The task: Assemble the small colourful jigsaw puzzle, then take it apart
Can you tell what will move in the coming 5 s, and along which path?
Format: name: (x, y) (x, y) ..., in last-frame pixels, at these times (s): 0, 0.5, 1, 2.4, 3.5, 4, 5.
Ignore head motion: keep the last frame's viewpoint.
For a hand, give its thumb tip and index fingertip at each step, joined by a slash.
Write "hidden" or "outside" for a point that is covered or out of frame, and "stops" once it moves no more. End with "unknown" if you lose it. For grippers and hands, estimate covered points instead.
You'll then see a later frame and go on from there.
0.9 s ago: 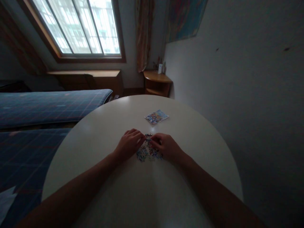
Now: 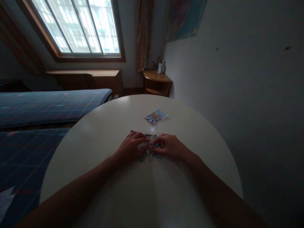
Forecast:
left hand: (148, 147)/(150, 143) (149, 144)/(149, 144) (140, 138)/(141, 138) (150, 154)/(151, 153) (135, 139)/(136, 138) (136, 154)/(138, 150) (137, 142)/(138, 139)
right hand: (153, 149)/(154, 145) (151, 147)/(151, 146) (153, 145)/(154, 142) (153, 156)/(155, 153) (161, 139)/(162, 139) (141, 158)/(141, 149) (159, 136)/(158, 135)

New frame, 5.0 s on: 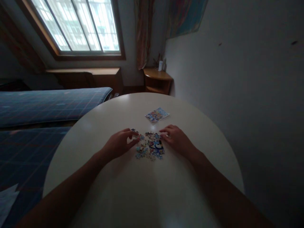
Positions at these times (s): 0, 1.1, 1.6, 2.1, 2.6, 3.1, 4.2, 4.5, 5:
left hand: (138, 140)/(139, 138) (145, 155)/(147, 149) (140, 154)/(143, 147) (140, 152)/(143, 147) (140, 151)/(144, 146) (142, 147)/(144, 143) (139, 146)/(140, 144) (140, 152)/(142, 148) (140, 150)/(141, 150)
right hand: (160, 135)/(159, 133) (160, 155)/(159, 141) (151, 155)/(150, 142) (146, 152)/(144, 143) (146, 152)/(145, 145) (145, 148)/(146, 144) (144, 152)/(145, 149) (145, 153)/(144, 150) (145, 151)/(143, 146)

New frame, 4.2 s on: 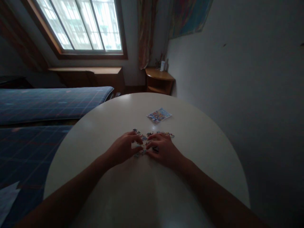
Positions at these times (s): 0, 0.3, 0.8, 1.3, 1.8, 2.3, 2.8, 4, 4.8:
small colourful jigsaw puzzle pieces: (147, 146) (146, 146) (147, 146) (152, 147) (159, 148) (159, 148) (159, 149) (156, 147) (154, 144)
left hand: (141, 147)/(142, 145) (141, 152)/(144, 149) (142, 151)/(143, 150) (141, 145)/(143, 145) (154, 158)/(158, 148) (154, 157)/(159, 148) (154, 158)/(159, 149) (152, 151)/(156, 140) (156, 147)/(152, 140)
right hand: (146, 153)/(147, 149) (147, 154)/(146, 151) (147, 152)/(145, 147) (150, 148)/(148, 144) (166, 140)/(164, 135) (161, 144)/(159, 138) (160, 139)/(161, 139) (157, 140)/(157, 139) (152, 140)/(151, 139)

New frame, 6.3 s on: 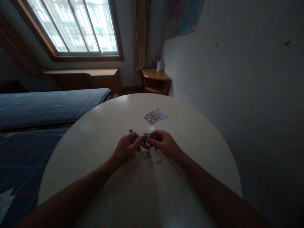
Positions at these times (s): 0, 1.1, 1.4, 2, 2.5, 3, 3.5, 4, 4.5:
left hand: (144, 137)/(142, 142) (143, 137)/(142, 138) (143, 137)/(142, 140) (144, 139)/(143, 144) (141, 137)/(140, 135) (143, 138)/(141, 141) (145, 141)/(144, 142) (146, 142)/(145, 140) (144, 141)/(143, 144)

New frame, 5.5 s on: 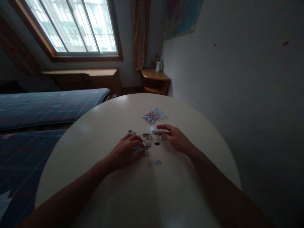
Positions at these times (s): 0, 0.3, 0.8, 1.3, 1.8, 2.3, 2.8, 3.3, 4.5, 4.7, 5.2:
left hand: (143, 153)/(145, 149) (144, 155)/(145, 152) (142, 154)/(147, 152) (145, 153)/(145, 153) (144, 152)/(147, 150) (145, 148)/(146, 149) (146, 148)/(146, 150) (135, 137)/(134, 138) (133, 142)/(135, 132) (134, 140)/(137, 136) (145, 153)/(152, 146)
right hand: (161, 133)/(156, 128) (165, 132)/(162, 128) (152, 151)/(150, 149) (152, 153)/(151, 148) (152, 154)/(151, 151) (152, 152)/(147, 146) (149, 150)/(147, 143) (156, 144)/(153, 136) (158, 136)/(154, 132) (157, 139)/(153, 134) (157, 139)/(151, 134)

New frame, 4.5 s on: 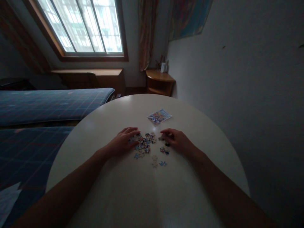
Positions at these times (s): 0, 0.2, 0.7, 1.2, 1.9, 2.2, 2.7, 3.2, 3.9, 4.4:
small colourful jigsaw puzzle pieces: (148, 144) (149, 144) (156, 144) (155, 145) (152, 145) (152, 145) (153, 144) (155, 145) (144, 145) (115, 133)
left hand: (138, 142)/(140, 133) (139, 140)/(142, 136) (150, 154)/(157, 147) (149, 151)/(154, 146) (150, 144)/(151, 144) (150, 145)/(152, 144) (150, 145)/(151, 140) (152, 152)/(152, 137) (145, 133)/(146, 127) (110, 117)/(116, 118)
right hand: (163, 138)/(160, 133) (162, 140)/(158, 135) (162, 140)/(157, 135) (156, 143)/(155, 136) (154, 146)/(152, 142) (152, 145)/(151, 143) (154, 137)/(153, 136) (161, 149)/(162, 133) (135, 164)/(141, 133) (107, 144)/(109, 126)

